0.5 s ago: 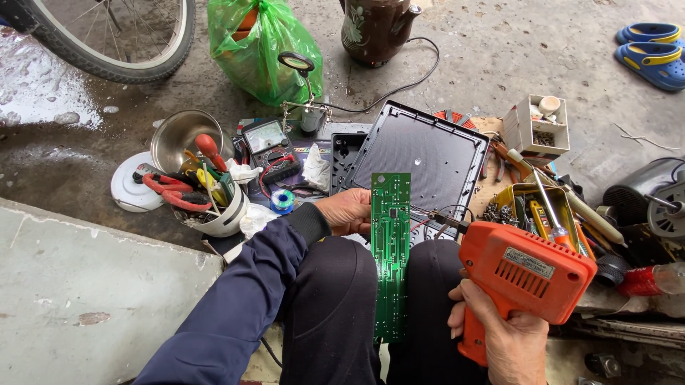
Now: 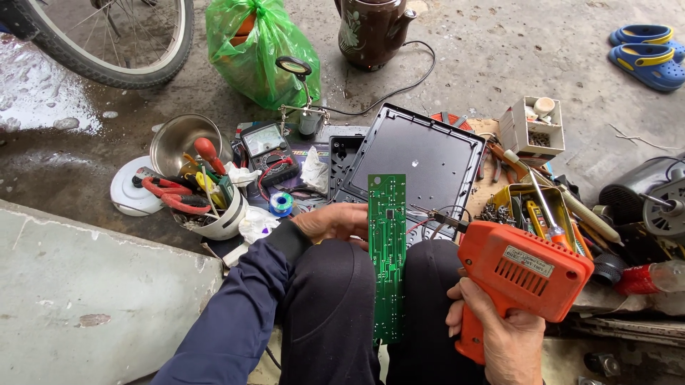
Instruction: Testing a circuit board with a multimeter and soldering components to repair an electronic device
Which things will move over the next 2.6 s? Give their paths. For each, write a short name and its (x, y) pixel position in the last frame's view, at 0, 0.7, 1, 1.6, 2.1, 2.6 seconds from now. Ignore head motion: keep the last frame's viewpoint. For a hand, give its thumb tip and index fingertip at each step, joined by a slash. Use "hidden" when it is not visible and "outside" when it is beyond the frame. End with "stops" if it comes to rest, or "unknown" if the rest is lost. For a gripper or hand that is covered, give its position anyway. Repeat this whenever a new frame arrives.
long green circuit board: (387, 258) (395, 237) (389, 216) (386, 206) (396, 228) (402, 225)
orange soldering gun: (518, 273) (554, 290) (570, 290) (566, 284) (570, 289) (577, 301)
left hand: (364, 221)/(391, 216) (400, 212)/(401, 204) (405, 212)/(382, 194) (400, 205)/(375, 164) (385, 207)/(395, 178) (401, 192)/(404, 182)
right hand: (470, 287)/(464, 290) (499, 290)/(499, 280) (516, 287)/(513, 279) (512, 287)/(510, 279) (514, 290)/(513, 280) (517, 304)/(521, 291)

